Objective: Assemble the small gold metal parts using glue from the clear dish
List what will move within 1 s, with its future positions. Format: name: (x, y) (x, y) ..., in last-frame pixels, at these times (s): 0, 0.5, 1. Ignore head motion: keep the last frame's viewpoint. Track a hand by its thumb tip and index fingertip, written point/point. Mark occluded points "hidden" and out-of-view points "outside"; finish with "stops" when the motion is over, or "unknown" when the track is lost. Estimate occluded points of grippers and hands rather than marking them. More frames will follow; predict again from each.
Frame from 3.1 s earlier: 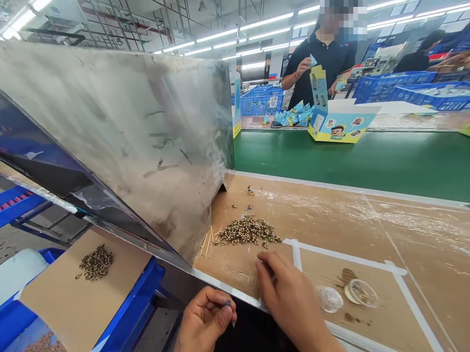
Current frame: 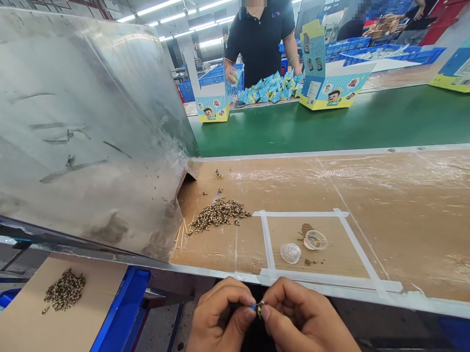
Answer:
small blue-gray strap piece: (253, 307) (258, 314) (261, 318)
left hand: (254, 309)/(254, 311) (258, 316)/(261, 317) (259, 315)/(261, 332)

